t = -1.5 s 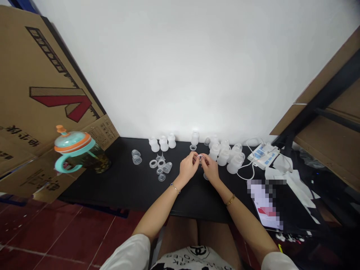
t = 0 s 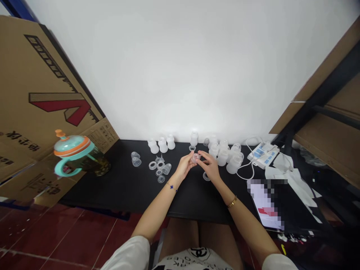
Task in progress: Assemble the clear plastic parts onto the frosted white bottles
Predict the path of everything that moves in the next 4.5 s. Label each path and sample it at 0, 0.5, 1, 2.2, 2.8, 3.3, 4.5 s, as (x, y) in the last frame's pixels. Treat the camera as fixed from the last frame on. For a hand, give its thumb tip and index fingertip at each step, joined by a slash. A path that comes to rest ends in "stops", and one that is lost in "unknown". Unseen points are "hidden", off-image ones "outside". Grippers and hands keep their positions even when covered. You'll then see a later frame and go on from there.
left hand: (194, 151)/(198, 155) (196, 152)/(200, 157) (194, 150)/(199, 163) (194, 151)/(198, 162) (195, 151)/(200, 157) (196, 152)/(197, 160) (195, 152)/(194, 156)

